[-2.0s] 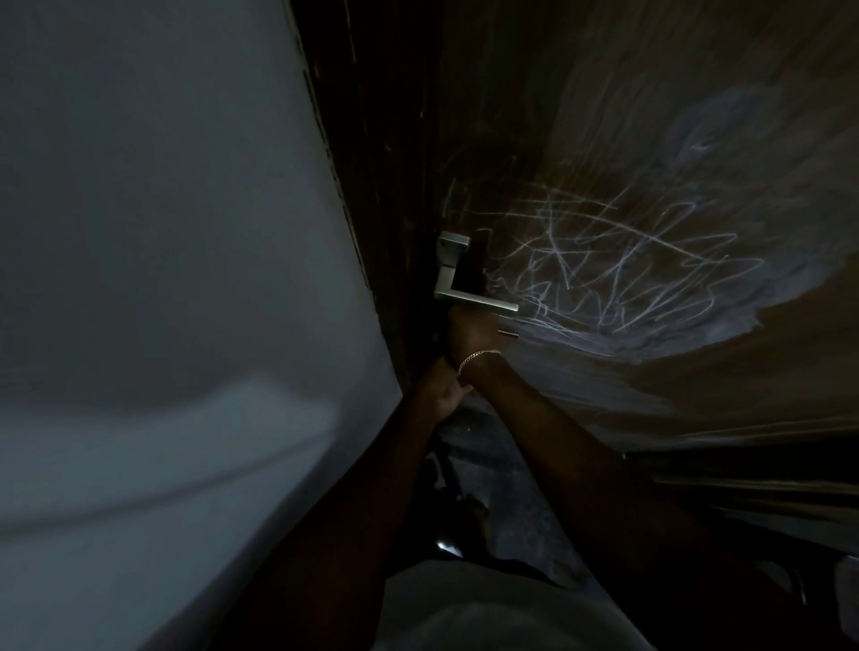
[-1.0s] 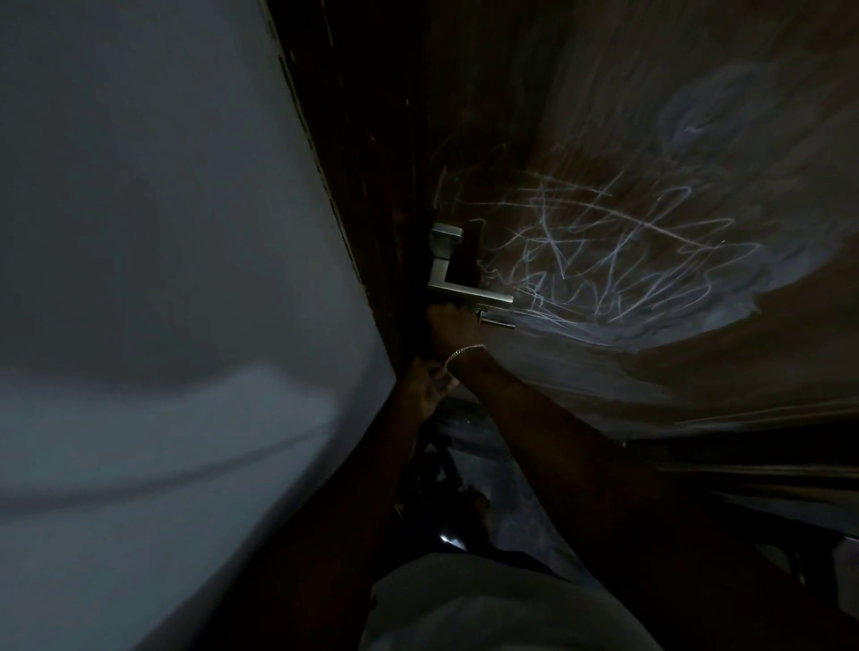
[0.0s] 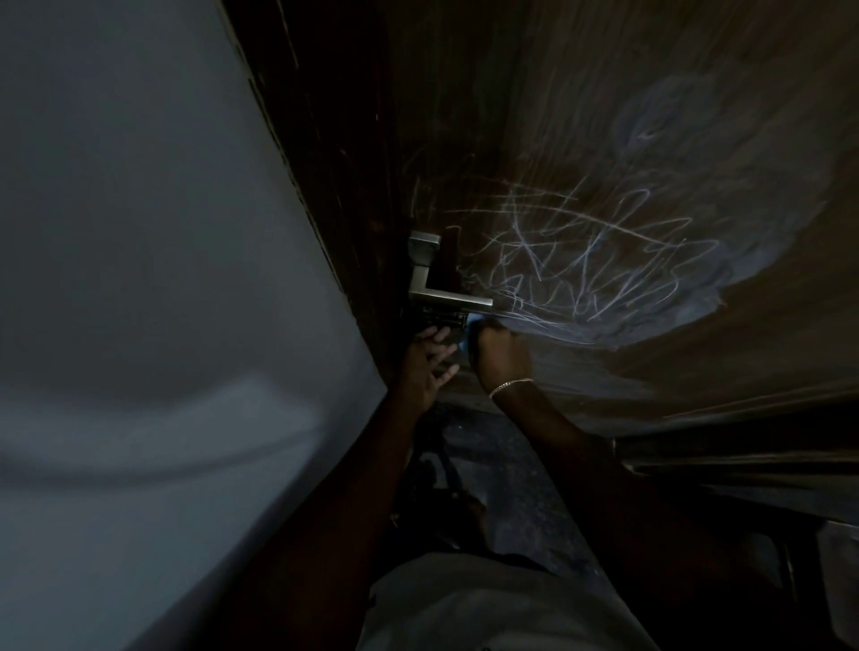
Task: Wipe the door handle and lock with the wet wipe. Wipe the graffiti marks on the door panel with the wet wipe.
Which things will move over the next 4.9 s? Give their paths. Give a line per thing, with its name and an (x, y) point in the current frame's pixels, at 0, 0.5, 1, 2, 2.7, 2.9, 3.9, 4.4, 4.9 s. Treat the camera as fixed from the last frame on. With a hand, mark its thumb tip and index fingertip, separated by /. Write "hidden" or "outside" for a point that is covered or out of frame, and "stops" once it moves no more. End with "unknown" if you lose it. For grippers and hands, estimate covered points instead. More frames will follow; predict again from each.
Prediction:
blue wet wipe: (472, 330) (476, 328) (480, 326) (530, 275) (406, 167) (459, 158) (467, 195) (533, 147) (532, 207)
left hand: (442, 354)/(441, 332) (427, 331)/(444, 329) (424, 325)/(437, 330) (418, 314)/(433, 321) (400, 273)/(423, 283) (390, 272)/(413, 280) (413, 250)/(434, 259) (430, 232)/(451, 244) (443, 227)/(464, 239)
right hand: (468, 340)/(471, 330) (448, 330)/(452, 331) (480, 337)/(481, 324) (522, 293)/(538, 250) (410, 203)/(404, 172) (464, 196)/(458, 162) (478, 217)/(470, 196) (544, 169)/(538, 154) (548, 231)/(540, 204)

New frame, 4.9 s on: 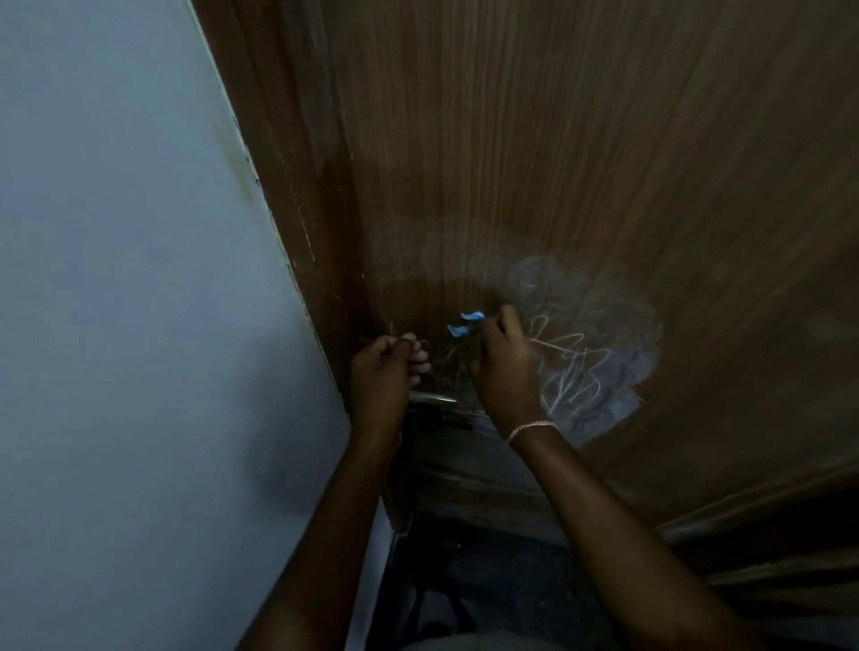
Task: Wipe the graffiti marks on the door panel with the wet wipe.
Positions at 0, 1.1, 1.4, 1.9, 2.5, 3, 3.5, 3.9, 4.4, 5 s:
blue wet wipe: (468, 325) (525, 330) (524, 329) (578, 324) (580, 349) (610, 343) (577, 360) (569, 369) (569, 347) (530, 360)
left hand: (405, 339)/(420, 347) (429, 336)/(441, 347) (444, 328)/(455, 340) (443, 337)/(454, 347) (465, 325)/(472, 340) (460, 331)/(470, 343) (464, 329)/(473, 343) (458, 324)/(469, 337) (444, 327)/(455, 341) (434, 333)/(445, 345)
right hand: (481, 341)/(474, 323) (535, 334)/(529, 331) (535, 336)/(530, 332) (585, 330)/(581, 326) (589, 355)/(586, 346) (616, 347)/(618, 343) (582, 364)/(585, 360) (576, 376)/(575, 370) (577, 352)/(578, 352) (541, 368)/(538, 364)

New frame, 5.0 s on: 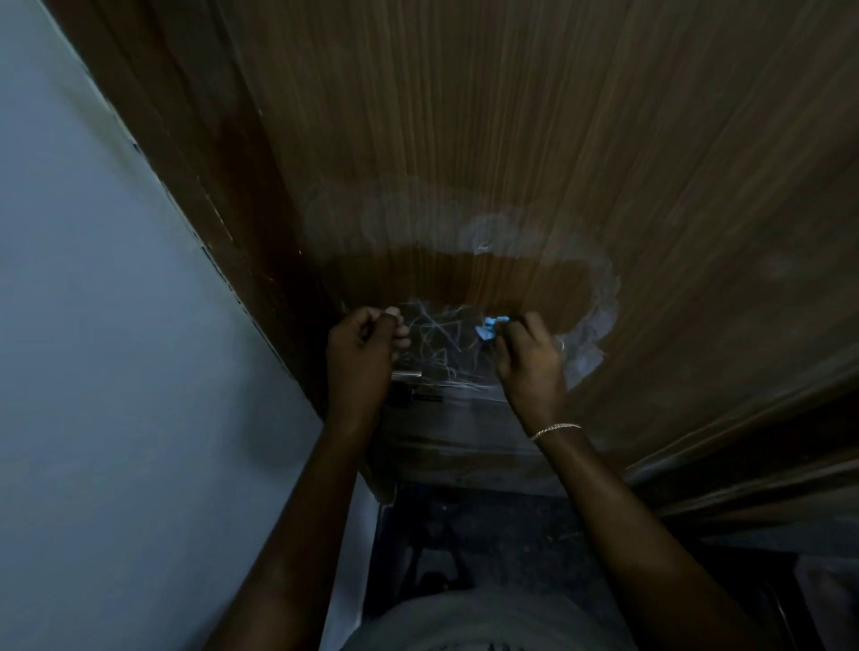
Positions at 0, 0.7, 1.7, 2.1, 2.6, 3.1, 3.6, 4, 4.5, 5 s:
blue wet wipe: (493, 328) (460, 325) (423, 304) (406, 301) (382, 315) (330, 292) (346, 316) (362, 326) (402, 323) (393, 325)
left hand: (388, 310)/(401, 322) (363, 313)/(376, 324) (333, 315)/(349, 324) (330, 326)/(346, 331) (316, 326)/(332, 335) (302, 338)/(320, 346) (299, 340)/(318, 347) (305, 337)/(321, 343) (297, 340)/(314, 345) (308, 338)/(325, 342)
right hand: (505, 334)/(502, 330) (470, 333)/(468, 329) (433, 317)/(430, 307) (416, 323)/(413, 303) (390, 344)/(384, 316) (330, 317)/(330, 299) (349, 333)/(351, 325) (377, 347)/(370, 322) (409, 338)/(409, 315) (405, 343)/(401, 318)

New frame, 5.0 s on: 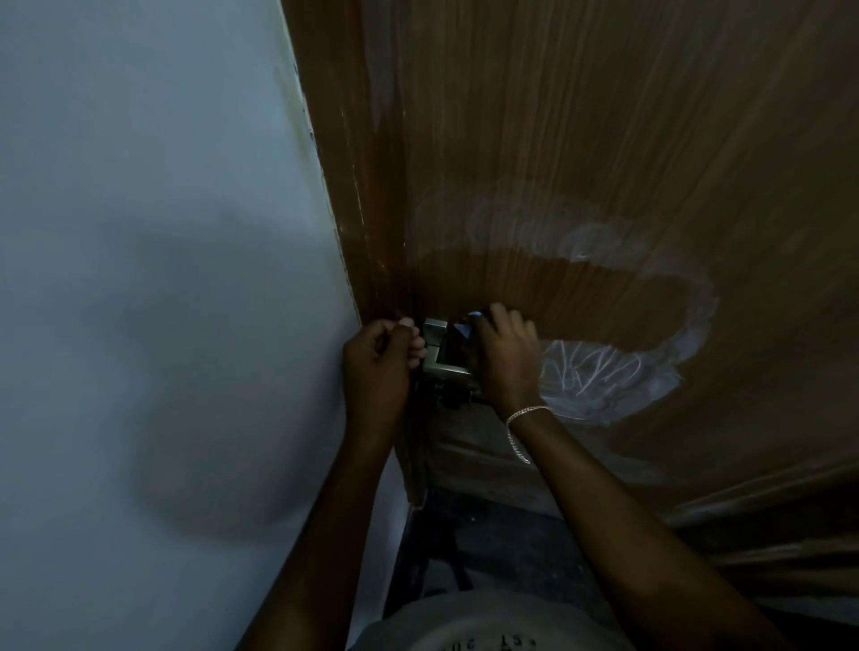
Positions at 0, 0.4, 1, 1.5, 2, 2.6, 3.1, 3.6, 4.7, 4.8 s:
blue wet wipe: (470, 323) (498, 337) (552, 339) (555, 355) (613, 365) (623, 362) (656, 359) (641, 363) (600, 365) (584, 372)
left hand: (402, 323)/(417, 329) (416, 322)/(430, 331) (432, 323)/(445, 332) (452, 322)/(464, 333) (466, 323)/(479, 334) (500, 326)/(511, 340) (497, 324)/(510, 336) (492, 326)/(505, 337) (481, 329)/(496, 341) (486, 328)/(498, 341)
right hand: (479, 341)/(478, 318) (506, 353)/(509, 330) (560, 353)/(557, 341) (565, 364)/(565, 353) (621, 366)/(620, 361) (634, 362)/(632, 356) (667, 357)/(665, 352) (651, 362)/(650, 359) (605, 370)/(602, 366) (591, 379)/(588, 376)

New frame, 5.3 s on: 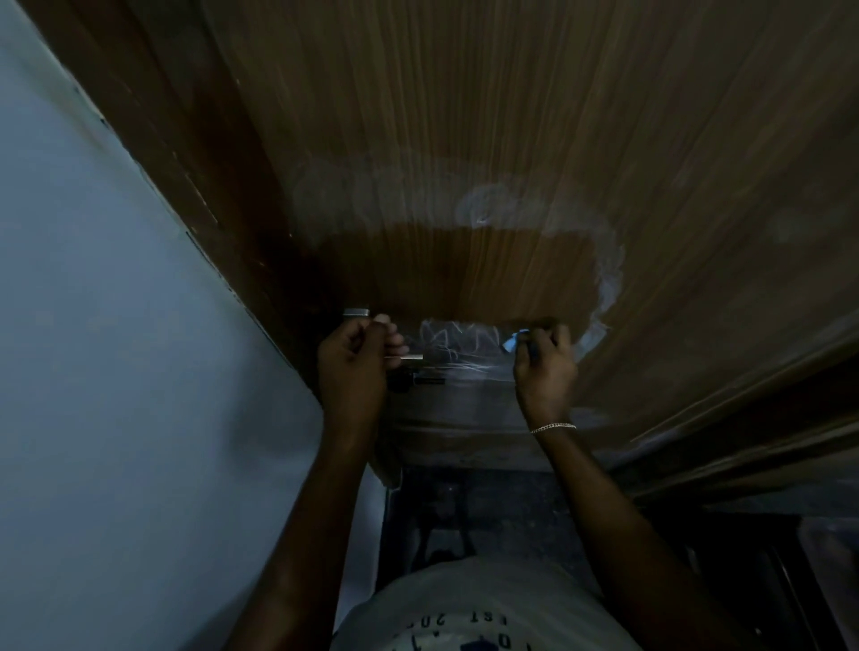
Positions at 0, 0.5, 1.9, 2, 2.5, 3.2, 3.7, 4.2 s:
blue wet wipe: (517, 341) (476, 333) (437, 332) (446, 339) (414, 327) (380, 338) (423, 336) (410, 348)
left hand: (377, 320)/(394, 326) (367, 321)/(383, 324) (339, 324)/(356, 331) (333, 324)/(351, 331) (319, 328)/(338, 336) (315, 330)/(332, 338) (305, 337)/(326, 346) (327, 342)/(344, 350)
right hand: (524, 344)/(522, 343) (478, 334)/(478, 330) (438, 342)/(440, 330) (451, 344)/(452, 338) (424, 336)/(421, 332) (393, 336)/(390, 325) (437, 336)/(434, 328) (420, 359)/(421, 353)

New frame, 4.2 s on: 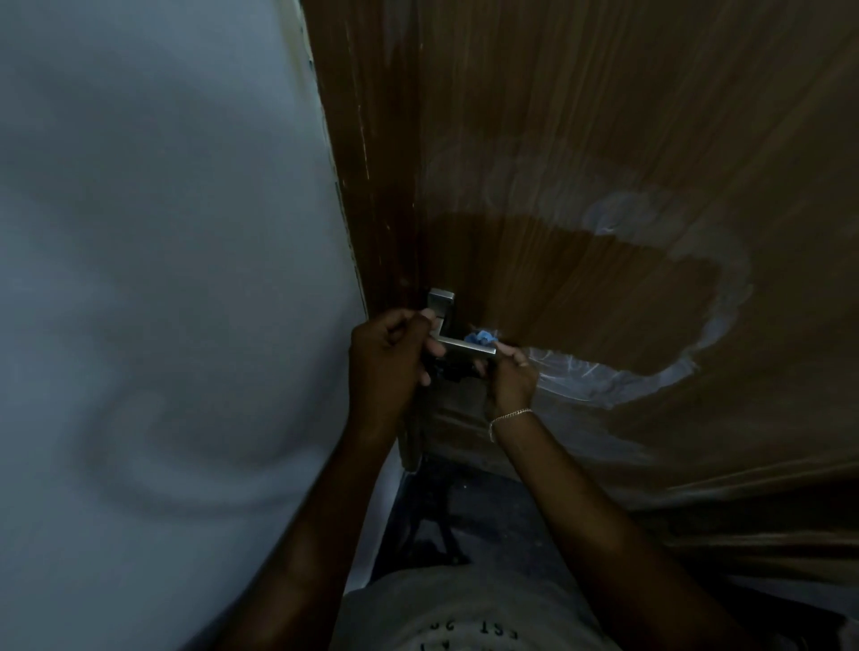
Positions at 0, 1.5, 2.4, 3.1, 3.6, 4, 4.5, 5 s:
blue wet wipe: (481, 338) (505, 338) (516, 360) (556, 368) (606, 376) (631, 379) (606, 373) (580, 395)
left hand: (423, 313)/(436, 324) (424, 313)/(436, 328) (447, 318)/(460, 330) (475, 320)/(485, 335) (490, 324)/(500, 336) (505, 325)/(516, 340) (498, 330)/(509, 344) (486, 332)/(494, 349)
right hand: (488, 351)/(491, 346) (501, 350)/(501, 340) (527, 359)/(523, 357) (566, 367)/(562, 368) (618, 372)/(613, 373) (642, 379)/(641, 375) (617, 371)/(615, 371) (589, 391)/(591, 384)

